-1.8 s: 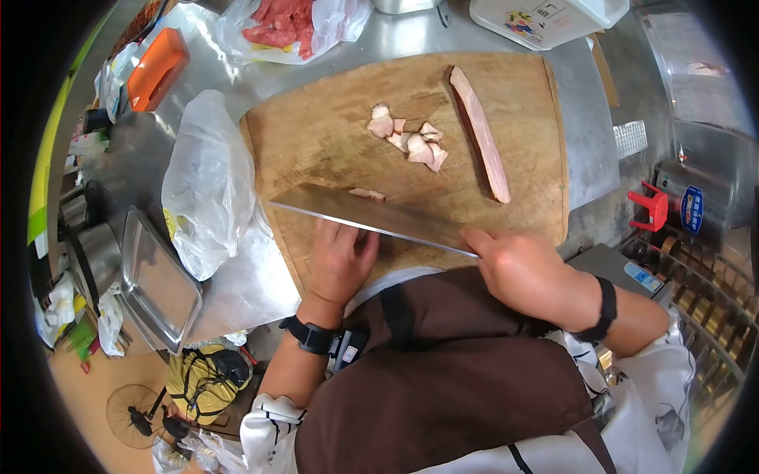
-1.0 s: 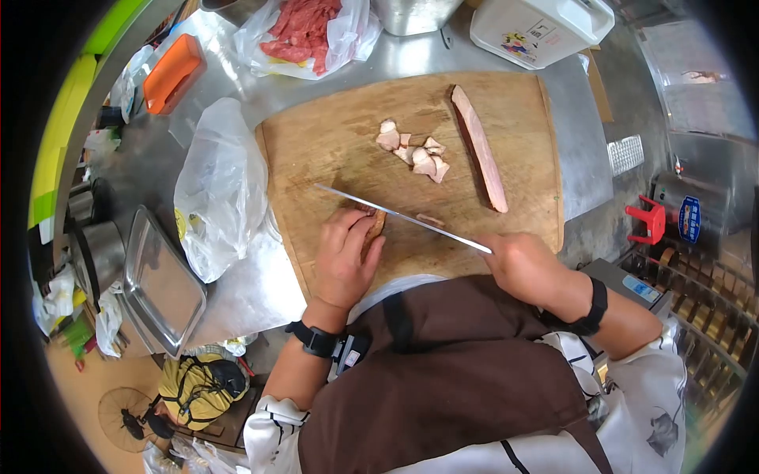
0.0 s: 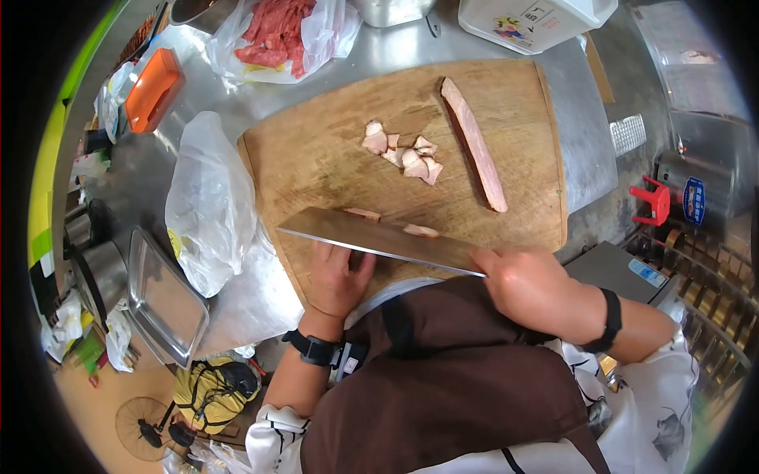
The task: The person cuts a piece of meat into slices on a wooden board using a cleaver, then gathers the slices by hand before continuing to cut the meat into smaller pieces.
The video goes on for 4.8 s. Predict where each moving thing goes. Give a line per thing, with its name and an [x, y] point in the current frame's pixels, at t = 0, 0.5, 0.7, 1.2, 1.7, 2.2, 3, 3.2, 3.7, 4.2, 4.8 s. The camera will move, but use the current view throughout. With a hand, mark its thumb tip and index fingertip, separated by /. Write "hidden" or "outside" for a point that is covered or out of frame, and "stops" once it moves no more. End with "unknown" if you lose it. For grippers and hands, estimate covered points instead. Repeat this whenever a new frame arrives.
steel cleaver: [387, 239] [324, 220] [370, 227] [397, 252] [376, 242] [378, 238] [391, 253] [387, 249] [360, 239] [318, 224] [385, 252]
right hand: [491, 275]/[477, 258] [425, 249]/[411, 236] [471, 259]/[456, 240] [500, 287]/[490, 273] [483, 279]/[468, 261] [479, 275]/[465, 255] [494, 297]/[482, 276] [490, 291]/[479, 275] [465, 274]/[450, 257] [422, 256]/[410, 239] [487, 292]/[483, 279]

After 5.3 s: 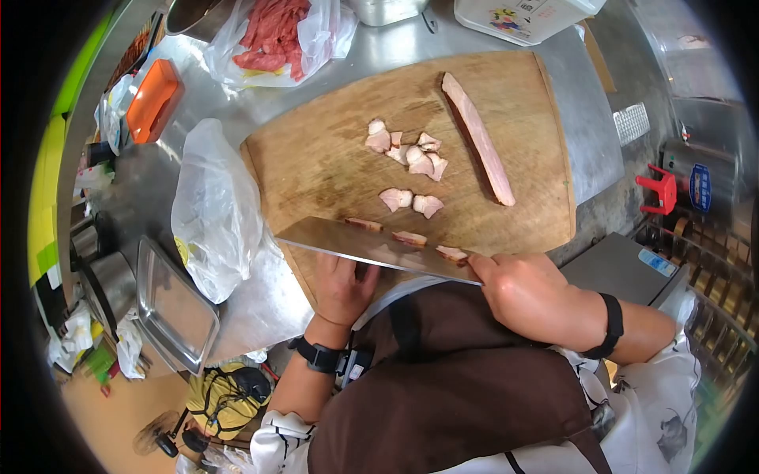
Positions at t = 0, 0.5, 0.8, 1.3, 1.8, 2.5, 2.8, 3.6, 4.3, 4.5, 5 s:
steel cleaver: [384, 249] [356, 238] [380, 243] [323, 226] [393, 250] [345, 241] [353, 240] [342, 231] [458, 120] [479, 152] [393, 212]
brown-skinned chunk of cured pork: [361, 265] [362, 260] [363, 260] [366, 258] [366, 264] [361, 267] [360, 263] [364, 263] [358, 281] [358, 284] [356, 273]
left hand: [373, 261]/[367, 240] [373, 258]/[367, 235] [374, 258]/[369, 237] [374, 256]/[368, 236] [374, 261]/[368, 247] [374, 263]/[368, 241] [371, 259]/[364, 238] [374, 261]/[365, 242] [352, 255]/[343, 240] [347, 260]/[337, 244] [353, 282]/[324, 265]
right hand: [494, 284]/[487, 271] [466, 273]/[461, 263] [485, 283]/[480, 274] [429, 257]/[428, 251] [494, 289]/[485, 271] [463, 280]/[457, 272] [462, 277]/[458, 269] [448, 270]/[444, 263] [514, 247]/[515, 245] [517, 272]/[520, 247] [460, 261]/[470, 250]

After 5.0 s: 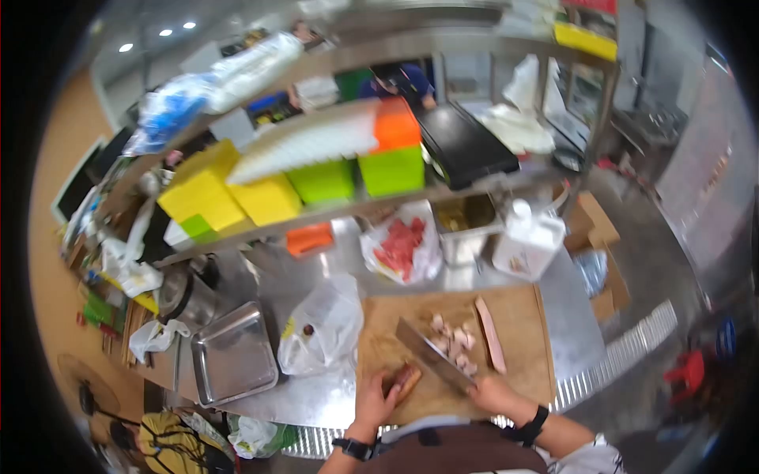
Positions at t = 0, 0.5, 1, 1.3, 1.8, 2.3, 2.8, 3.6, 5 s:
steel cleaver: [434, 357] [434, 356] [435, 355] [422, 331] [435, 354] [436, 354] [434, 356] [436, 355] [424, 376]
left hand: [398, 388]/[386, 373] [410, 393]/[391, 377] [385, 380]/[383, 376] [420, 415]/[426, 389] outside [343, 396]/[340, 372] [408, 398]/[395, 372] [406, 395]/[396, 372] [407, 388]/[409, 372]
right hand: [464, 390]/[472, 391] [467, 390]/[476, 387] [465, 392]/[473, 388] [464, 389]/[470, 388] [460, 395]/[470, 394] [463, 393]/[471, 392] [463, 393]/[472, 392] [459, 395]/[465, 398] [477, 407]/[474, 401]

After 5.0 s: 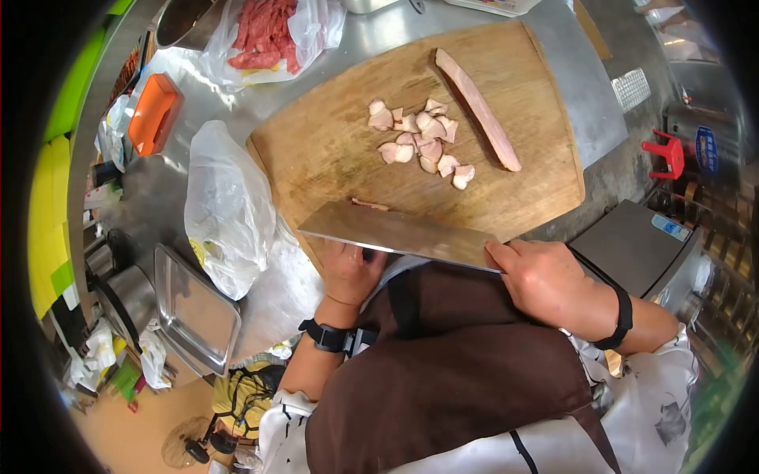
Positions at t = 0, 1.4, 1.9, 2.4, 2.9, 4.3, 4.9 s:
steel cleaver: [401, 235] [372, 218] [329, 209] [407, 204] [398, 234] [354, 212] [399, 237]
right hand: [507, 270]/[500, 259] [479, 245]/[476, 239] [426, 230]/[422, 221] [483, 250]/[480, 241] [501, 272]/[491, 258] [452, 237]/[446, 229] [503, 275]/[498, 264]

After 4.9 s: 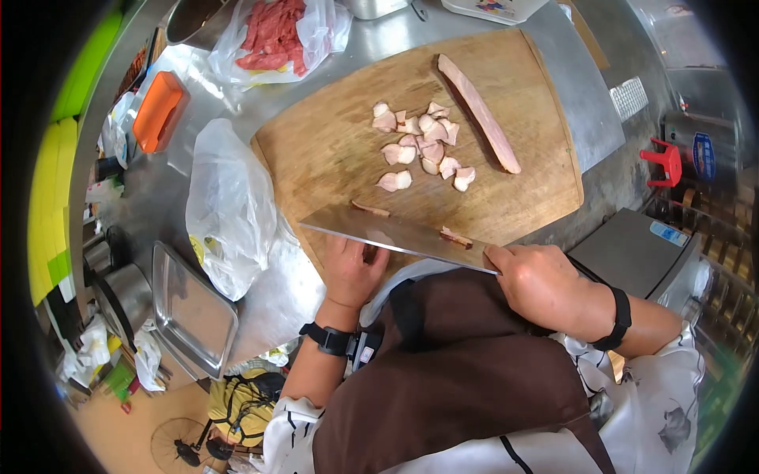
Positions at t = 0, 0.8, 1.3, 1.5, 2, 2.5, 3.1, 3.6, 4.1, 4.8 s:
steel cleaver: [401, 236] [334, 213] [336, 212] [397, 217] [399, 239] [383, 228] [402, 208] [394, 239] [367, 227] [401, 209]
right hand: [504, 273]/[499, 263] [438, 237]/[435, 232] [435, 236]/[430, 228] [478, 247]/[476, 238] [499, 276]/[496, 268] [481, 262]/[476, 252] [477, 247]/[477, 242] [495, 276]/[491, 267] [468, 261]/[464, 255] [480, 259]/[480, 254]

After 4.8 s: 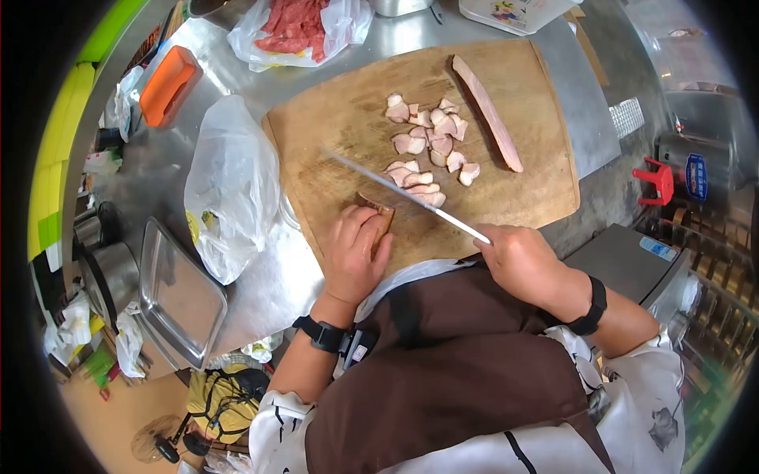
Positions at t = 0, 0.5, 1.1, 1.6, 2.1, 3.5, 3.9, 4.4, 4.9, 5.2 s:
steel cleaver: [409, 196] [396, 227] [375, 216] [399, 214] [399, 231] [395, 234] [394, 234] [376, 223] [324, 203] [389, 215]
brown-skinned chunk of cured pork: [378, 225] [372, 240] [371, 235] [379, 234] [372, 244] [375, 248] [372, 244] [369, 242] [371, 241] [377, 236]
right hand: [483, 249]/[483, 244] [495, 269]/[490, 259] [467, 255]/[464, 248] [482, 252]/[476, 242] [494, 276]/[489, 266] [488, 275]/[485, 266] [488, 278]/[484, 267] [474, 267]/[472, 261] [417, 240]/[423, 235] [466, 252]/[470, 250]

